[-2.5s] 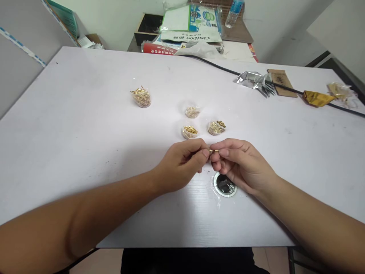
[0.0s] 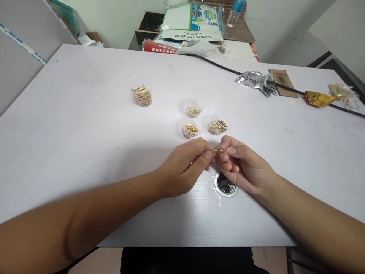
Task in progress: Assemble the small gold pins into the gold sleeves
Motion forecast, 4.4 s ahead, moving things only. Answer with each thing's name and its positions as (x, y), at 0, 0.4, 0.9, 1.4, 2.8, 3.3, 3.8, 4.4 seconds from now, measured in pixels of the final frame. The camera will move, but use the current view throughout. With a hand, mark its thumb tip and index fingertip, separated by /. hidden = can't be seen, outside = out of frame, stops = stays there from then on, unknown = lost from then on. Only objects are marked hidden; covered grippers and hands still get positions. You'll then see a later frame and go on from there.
small gold pin and sleeve: (220, 151) (220, 154) stops
left hand: (211, 153)/(211, 166) (215, 157)/(214, 171) (216, 158)/(214, 170) (213, 159)/(213, 171) (215, 161)/(214, 171) stops
right hand: (224, 151)/(226, 150) (227, 155)/(227, 153) (226, 156)/(227, 153) (223, 158)/(226, 155) (223, 161)/(227, 157) (224, 160)/(227, 157) (221, 163)/(226, 158) (226, 158)/(228, 158)

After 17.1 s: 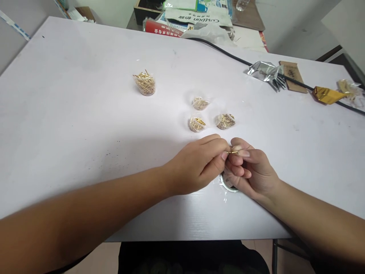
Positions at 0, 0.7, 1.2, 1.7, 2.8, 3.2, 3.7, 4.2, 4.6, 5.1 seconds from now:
small gold pin and sleeve: (233, 152) (233, 152) (236, 153) (235, 154) (234, 154) (233, 153) (230, 152) (227, 147) (227, 146) (230, 149)
left hand: (225, 156)/(225, 167) (225, 157)/(227, 166) (227, 158)/(228, 168) (227, 160)/(227, 170) (228, 159)/(228, 171) (226, 157)/(223, 169) (225, 156)/(223, 169) (223, 151)/(221, 161) (220, 149)/(220, 159) (221, 153)/(220, 167)
right hand: (236, 153)/(244, 156) (237, 153)/(242, 157) (239, 154)/(244, 158) (238, 156)/(244, 158) (238, 156)/(245, 160) (238, 154)/(243, 159) (233, 152)/(237, 153) (228, 151)/(231, 149) (231, 149)/(234, 150) (234, 148)/(233, 156)

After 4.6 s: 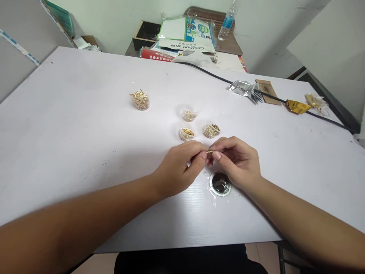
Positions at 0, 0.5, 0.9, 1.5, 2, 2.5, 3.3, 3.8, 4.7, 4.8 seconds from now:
small gold pin and sleeve: (209, 152) (212, 155) (214, 163) (215, 164) (217, 166) (218, 166) (217, 166) (218, 166) (214, 165) (216, 163)
left hand: (204, 155)/(206, 164) (205, 158)/(205, 171) (209, 165)/(207, 177) (211, 165)/(209, 179) (214, 169)/(215, 184) (211, 170)/(213, 181) (213, 170)/(214, 182) (212, 169)/(216, 182) (209, 168)/(201, 176) (208, 167)/(203, 176)
right hand: (213, 155)/(214, 155) (215, 154)/(215, 161) (218, 163)/(217, 178) (218, 166)/(217, 181) (220, 167)/(221, 183) (219, 166)/(224, 183) (217, 167)/(223, 183) (218, 167)/(222, 183) (217, 166)/(223, 176) (220, 166)/(222, 177)

